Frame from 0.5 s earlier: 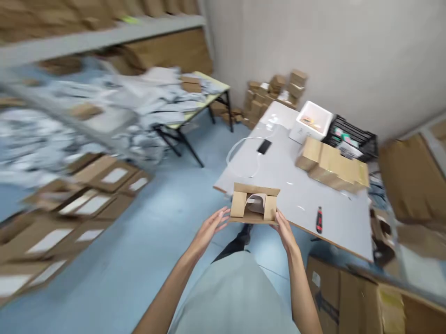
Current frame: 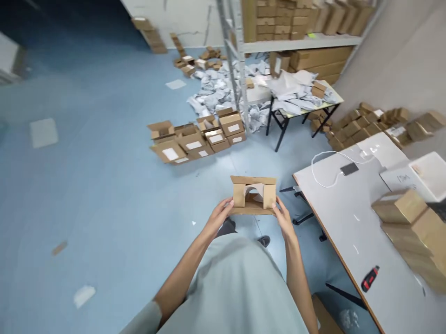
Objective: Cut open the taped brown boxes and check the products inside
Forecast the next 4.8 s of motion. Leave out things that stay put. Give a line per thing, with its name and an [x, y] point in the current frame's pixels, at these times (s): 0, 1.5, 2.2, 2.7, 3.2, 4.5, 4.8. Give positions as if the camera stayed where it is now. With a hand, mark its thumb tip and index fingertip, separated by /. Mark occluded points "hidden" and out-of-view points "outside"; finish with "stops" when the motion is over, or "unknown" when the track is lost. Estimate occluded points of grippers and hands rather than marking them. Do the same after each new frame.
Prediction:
small opened brown cardboard box: [254, 196] [208, 108] [222, 113] [231, 133] [233, 135] [222, 116] [223, 117]
left hand: [234, 199]/[236, 197] [191, 102]/[193, 110] [208, 106]/[212, 115] [225, 128]/[226, 133] [224, 130]/[224, 134] [217, 113]/[216, 115] [214, 114]/[214, 116]
right hand: [274, 202]/[272, 194] [218, 99]/[220, 106] [228, 102]/[230, 109] [239, 126]/[240, 128] [240, 129]/[240, 132] unknown

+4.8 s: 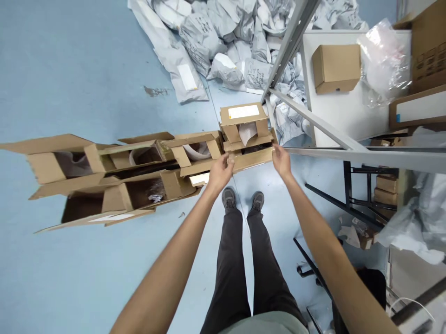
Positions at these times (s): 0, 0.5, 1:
left hand: [234, 161]/[231, 156] [265, 312]/[257, 302] outside
right hand: [272, 151]/[269, 147] [280, 269]/[273, 258] outside

